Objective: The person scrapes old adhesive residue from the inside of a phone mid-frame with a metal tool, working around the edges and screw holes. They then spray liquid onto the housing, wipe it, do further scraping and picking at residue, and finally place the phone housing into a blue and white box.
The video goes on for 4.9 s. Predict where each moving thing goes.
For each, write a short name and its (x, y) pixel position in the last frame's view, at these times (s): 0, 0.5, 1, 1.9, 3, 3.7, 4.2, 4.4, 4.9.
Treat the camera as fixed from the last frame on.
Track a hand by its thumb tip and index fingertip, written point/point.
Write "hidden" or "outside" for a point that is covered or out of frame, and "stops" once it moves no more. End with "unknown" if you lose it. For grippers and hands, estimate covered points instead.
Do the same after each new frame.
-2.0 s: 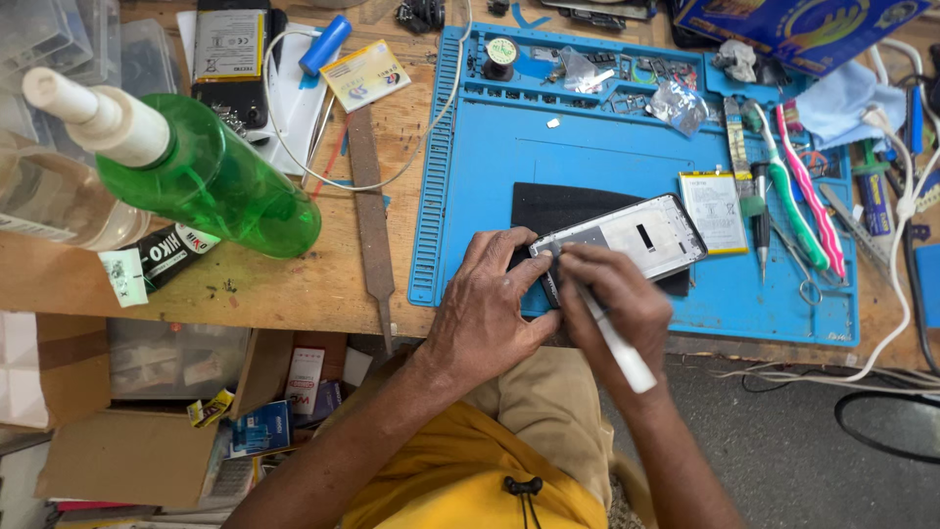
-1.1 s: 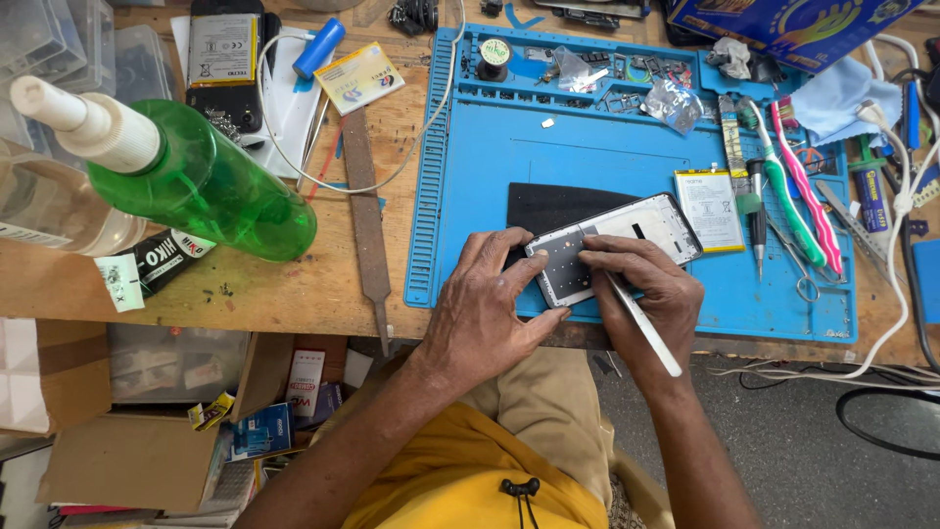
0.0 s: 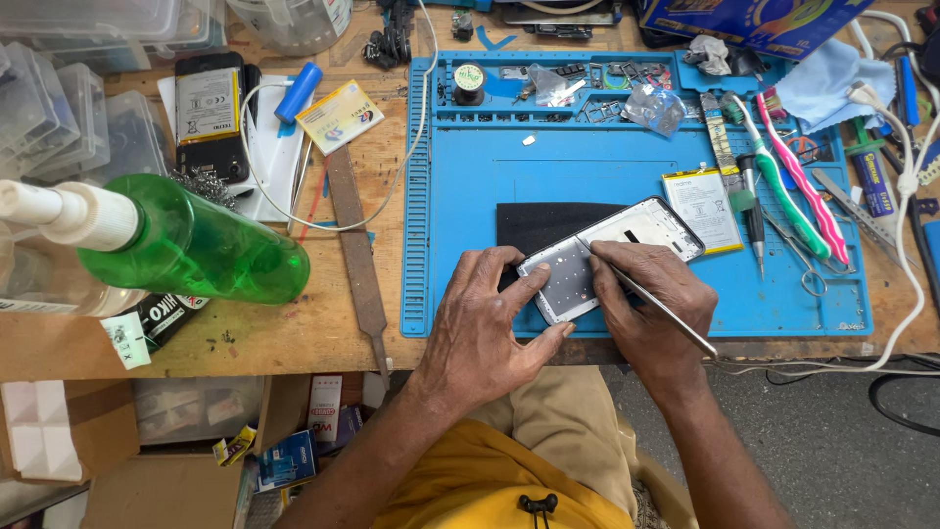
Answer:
silver phone mid-frame: (608, 259) (608, 258) (605, 262) (597, 266) (586, 271) (603, 260) stops
long metal tweezers: (649, 298) (649, 299) (658, 232) (678, 227) (635, 221) (619, 234) (585, 255) (603, 250) (642, 226)
left hand: (561, 331)/(540, 270) (561, 331)/(541, 271) (565, 336)/(544, 272) (566, 336)/(546, 271) (563, 336)/(546, 272) (558, 333)/(513, 218) (559, 336)/(511, 217) (564, 335)/(510, 217) (563, 327)/(538, 251)
right hand: (597, 264)/(599, 242) (598, 263)/(599, 242) (583, 234)/(589, 227) (600, 229)/(612, 222) (592, 222)/(595, 215) (569, 237)/(570, 229) (546, 243)/(549, 234) (562, 244)/(560, 234) (594, 218)/(593, 217)

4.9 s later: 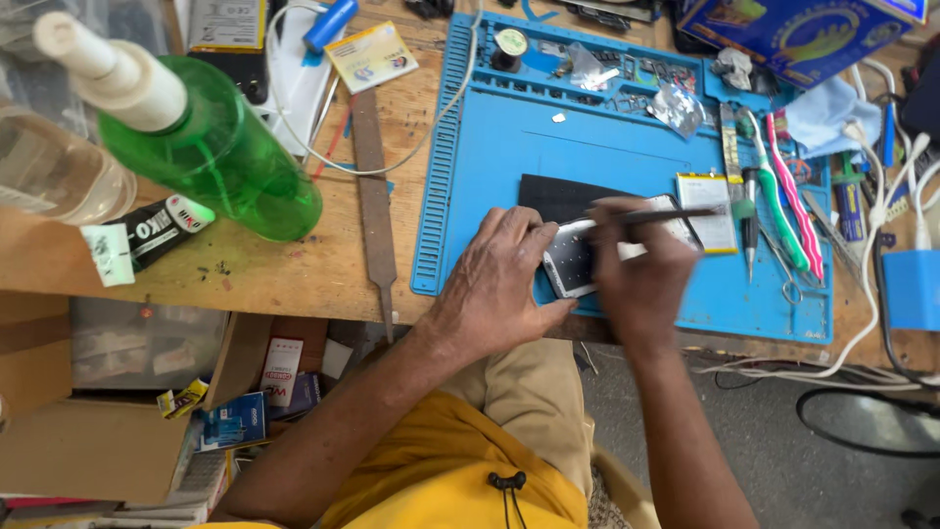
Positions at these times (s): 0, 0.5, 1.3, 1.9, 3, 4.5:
long metal tweezers: (658, 216) (664, 208) (670, 203) (685, 271) (724, 220) (777, 248)
right hand: (613, 202)/(612, 201) (636, 192)/(633, 185) (633, 197)/(631, 191) (626, 234)/(631, 229) (665, 201)/(666, 218) (696, 223)/(711, 225)

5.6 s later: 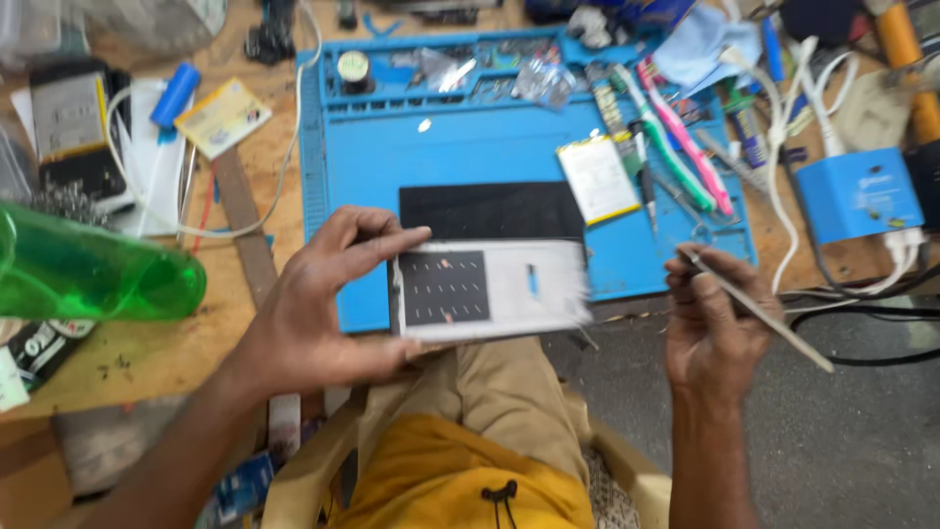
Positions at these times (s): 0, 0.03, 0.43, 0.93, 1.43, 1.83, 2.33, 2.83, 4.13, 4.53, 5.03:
silver phone mid-frame: (489, 289) (485, 277) (485, 261) (485, 261) (473, 253) (472, 251) (486, 245) stops
long metal tweezers: (756, 309) (751, 306) (661, 368) (668, 287) (773, 249) (739, 137) hidden hidden (734, 179) stops
crumpled gray wiping rag: (590, 26) (590, 26) (590, 26) (590, 26) (590, 26) (590, 26) (590, 26) (590, 26) (493, 210) (525, 218) (535, 223)
left hand: (409, 354)/(424, 236) (408, 333)/(423, 226) (508, 372)/(519, 320) (428, 312)/(394, 215) (405, 272)/(417, 186) (471, 312)/(501, 279) (492, 306)/(518, 267) (470, 304)/(510, 272) (469, 290)/(513, 263) (476, 290)/(513, 258) (480, 294)/(514, 261)
right hand: (706, 274)/(714, 257) (704, 277)/(711, 259) (594, 359)/(592, 343) (608, 258)/(608, 234) (732, 207)/(716, 207) (720, 130)/(746, 126) (314, 122)/(302, 106) outside (486, 207)/(487, 203) (514, 219)/(521, 215) (526, 226)/(534, 220)

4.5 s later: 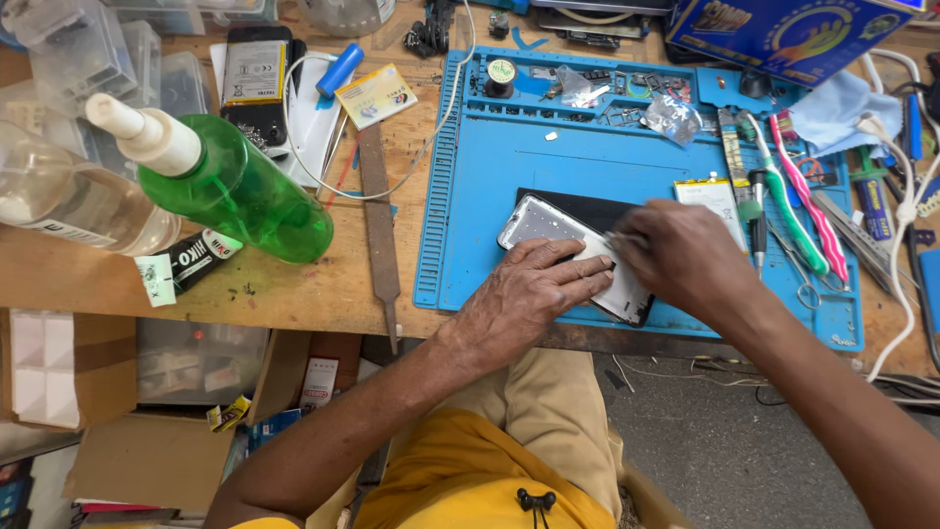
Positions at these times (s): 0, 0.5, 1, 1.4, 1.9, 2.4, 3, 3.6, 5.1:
crumpled gray wiping rag: (620, 241) (630, 247) (611, 236) (549, 197) (579, 220) (563, 209) (570, 210) (638, 256) (711, 147)
rusty flat metal file: (378, 220) (378, 220) (378, 220) (378, 220) (378, 220) (378, 220) (378, 220) (378, 220) (353, 182)
left hand: (565, 298)/(608, 275) (568, 302)/(609, 278) (557, 293)/(608, 277) (563, 300)/(605, 278) (564, 297)/(606, 278) (559, 297)/(602, 277) (552, 295)/(600, 274) (559, 315)/(605, 281) (338, 288)/(367, 235)
right hand: (613, 240)/(619, 237) (625, 248)/(632, 244) (602, 238)/(610, 235) (544, 199)/(550, 190) (578, 222)/(586, 218) (566, 211)/(572, 204) (569, 212)/(570, 207) (635, 257)/(638, 248) (790, 297)/(795, 277)

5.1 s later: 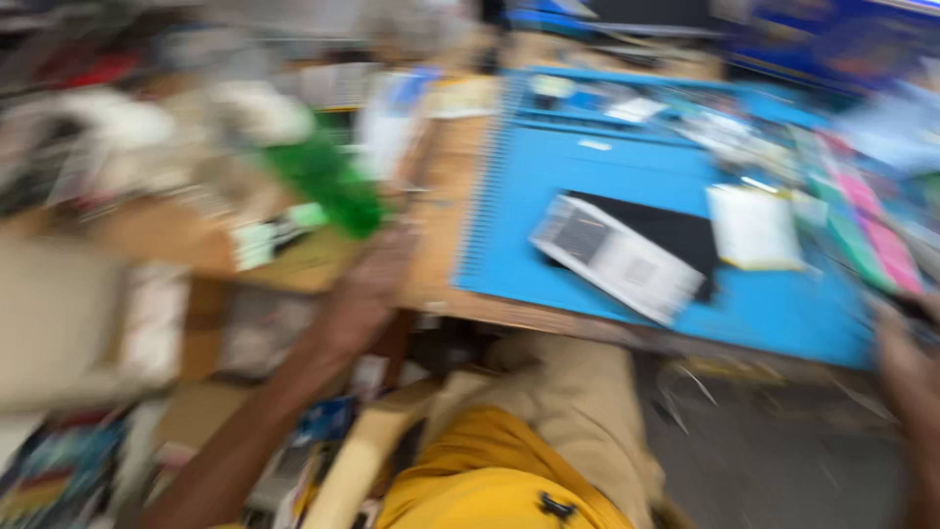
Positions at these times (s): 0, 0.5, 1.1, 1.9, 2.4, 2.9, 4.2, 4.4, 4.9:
silver phone mid-frame: (617, 260) (604, 257) (602, 258) (629, 264) (628, 265) (630, 268) (627, 266) (627, 266) (636, 268)
long metal tweezers: (923, 254) (923, 254) (923, 241) outside outside (673, 302) (657, 389) (738, 345) (661, 298)
left hand: (390, 272)/(420, 226) (552, 279)/(591, 204) (545, 282)/(559, 194) (592, 308)/(611, 252) (563, 292)/(573, 198) (571, 323)/(562, 244) (542, 360)/(536, 352) (515, 321)/(489, 300) (583, 332)/(568, 259)
right hand: (854, 323)/(861, 302) (865, 305)/(873, 289) (933, 261)/(924, 241) outside outside (628, 280)/(634, 263) (591, 382)/(589, 364) (675, 317)/(677, 306) (620, 276)/(622, 259)

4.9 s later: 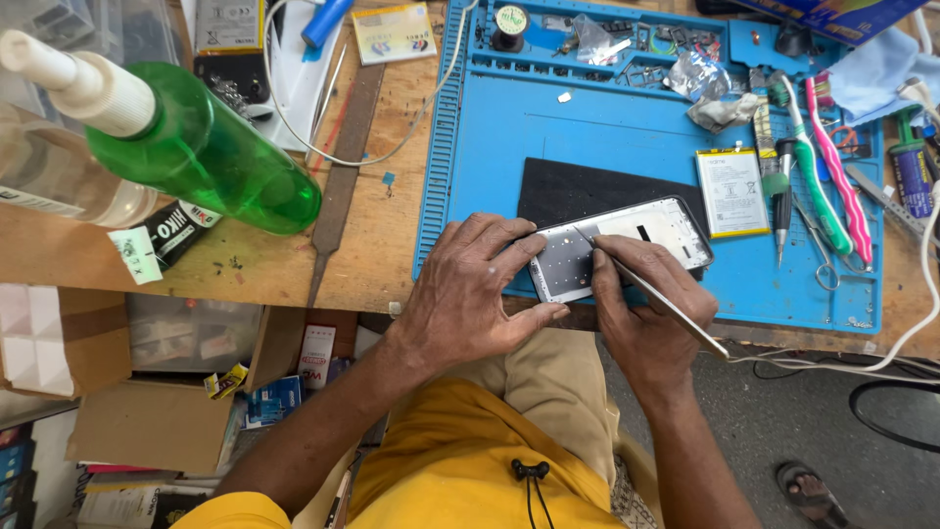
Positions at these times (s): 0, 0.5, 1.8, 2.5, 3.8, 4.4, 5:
long metal tweezers: (654, 294) (639, 292) (650, 291) (670, 163) (621, 233) (636, 253) (647, 251)
left hand: (559, 318)/(540, 238) (563, 315)/(540, 243) (560, 309)/(546, 242) (561, 307)/(545, 245) (558, 310)/(542, 218) (555, 314)/(521, 169) (554, 325)/(513, 181)
right hand: (597, 255)/(600, 237) (590, 256)/(595, 236) (602, 245)/(601, 233) (606, 198)/(608, 190) (595, 217)/(597, 204) (566, 243)/(568, 226) (572, 243)/(575, 228)

